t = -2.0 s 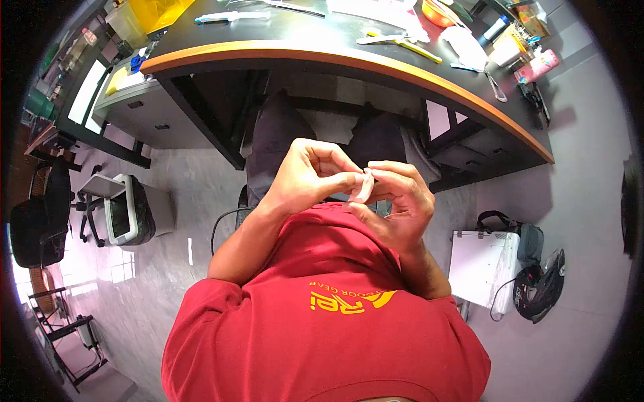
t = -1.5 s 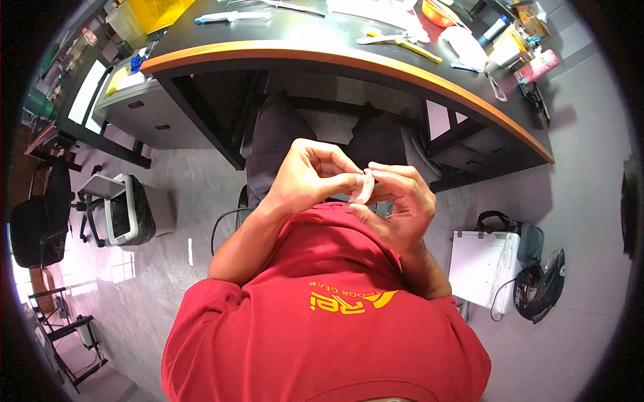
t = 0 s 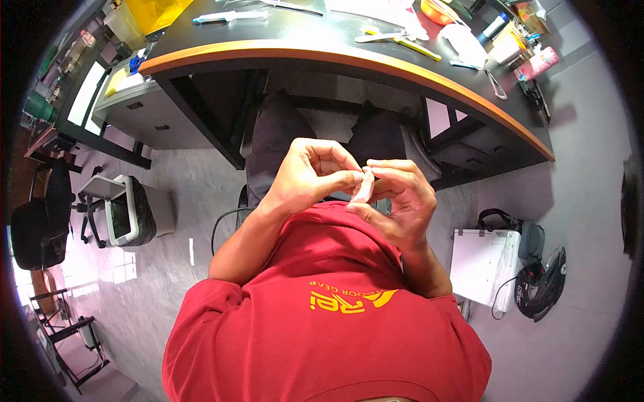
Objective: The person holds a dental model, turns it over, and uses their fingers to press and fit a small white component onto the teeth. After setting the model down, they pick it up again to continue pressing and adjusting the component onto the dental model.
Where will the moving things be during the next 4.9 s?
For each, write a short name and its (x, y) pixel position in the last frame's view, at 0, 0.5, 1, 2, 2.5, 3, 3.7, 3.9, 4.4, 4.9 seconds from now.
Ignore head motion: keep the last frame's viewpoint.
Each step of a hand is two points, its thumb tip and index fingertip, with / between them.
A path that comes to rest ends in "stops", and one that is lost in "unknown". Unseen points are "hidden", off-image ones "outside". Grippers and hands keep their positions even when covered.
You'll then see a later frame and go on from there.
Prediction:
pale pink dental model: (365, 187) (365, 188) (364, 188) (382, 172) (383, 178) (383, 179) (416, 32) outside outside outside
left hand: (356, 177)/(357, 171) (356, 178)/(356, 175) (357, 179)/(357, 175) (367, 184)/(368, 172) (367, 189)/(370, 176) (364, 188)/(369, 177) (407, 32)/(404, 22) outside outside outside
right hand: (352, 205)/(372, 170) (352, 206)/(371, 171) (352, 204)/(371, 173) (407, 161)/(377, 171) (412, 170)/(381, 177) (407, 173)/(385, 182) (431, 26)/(417, 29) outside outside outside

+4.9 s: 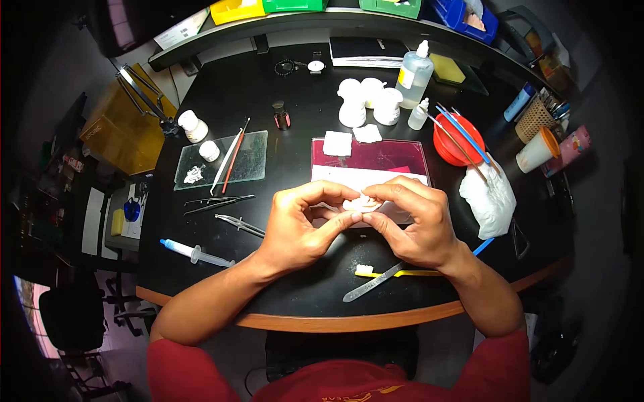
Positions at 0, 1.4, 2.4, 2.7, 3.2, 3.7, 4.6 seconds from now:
pale pink dental model: (362, 204) (352, 213) (344, 221) (342, 221) (343, 221) (349, 223) (361, 223)
left hand: (356, 217)/(355, 197) (341, 206)/(354, 188) (342, 204)/(352, 197) (341, 203)/(353, 198) (344, 203)/(354, 197) (345, 208)/(354, 191) (352, 218)/(360, 201)
right hand: (367, 218)/(371, 197) (358, 241)/(362, 208) (362, 227)/(357, 216) (359, 229)/(356, 219) (360, 228)/(356, 218) (365, 222)/(362, 213) (371, 221)/(369, 215)

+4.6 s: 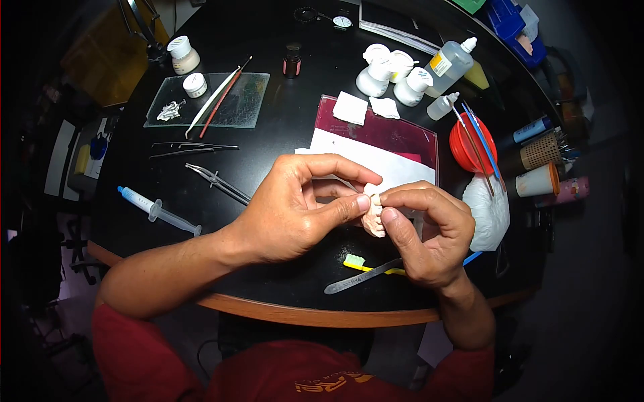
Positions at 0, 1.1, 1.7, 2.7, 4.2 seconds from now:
pale pink dental model: (373, 212) (373, 204) (376, 199) stops
left hand: (366, 205)/(377, 184) (364, 201)/(377, 178) (369, 214)/(382, 185) (370, 214)/(374, 191) (362, 205)/(367, 165)
right hand: (386, 212)/(386, 205) (373, 222)/(383, 202) (388, 204)/(390, 192) (384, 208)/(393, 188) (383, 214)/(395, 185)

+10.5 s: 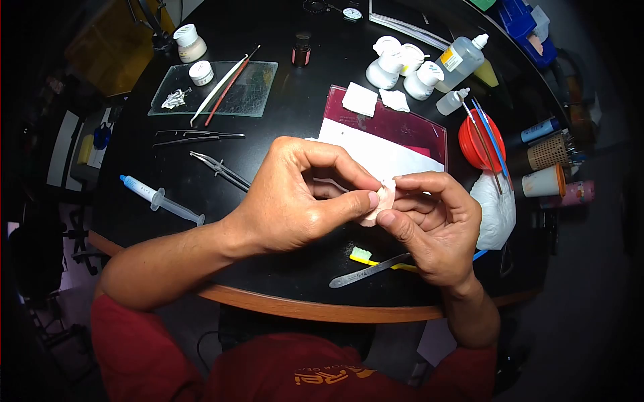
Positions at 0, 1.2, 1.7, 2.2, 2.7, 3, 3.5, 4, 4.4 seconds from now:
pale pink dental model: (382, 202) (391, 194) (388, 179) (381, 185) (386, 190) (387, 181) (387, 185) (377, 195) (378, 196)
left hand: (369, 201)/(372, 192) (372, 201)/(378, 169) (374, 193)/(377, 171) (371, 200)/(372, 176) (374, 203)/(375, 179) (375, 201)/(377, 176) (371, 206)/(383, 176) (378, 216)/(378, 189) (380, 222)/(384, 185)
right hand: (387, 215)/(396, 183) (386, 207)/(401, 180) (409, 197)/(424, 164) (362, 266)/(375, 248) (381, 208)/(383, 202) (402, 197)/(413, 185) (394, 201)/(411, 167) (387, 213)/(395, 186) (387, 216)/(400, 187)

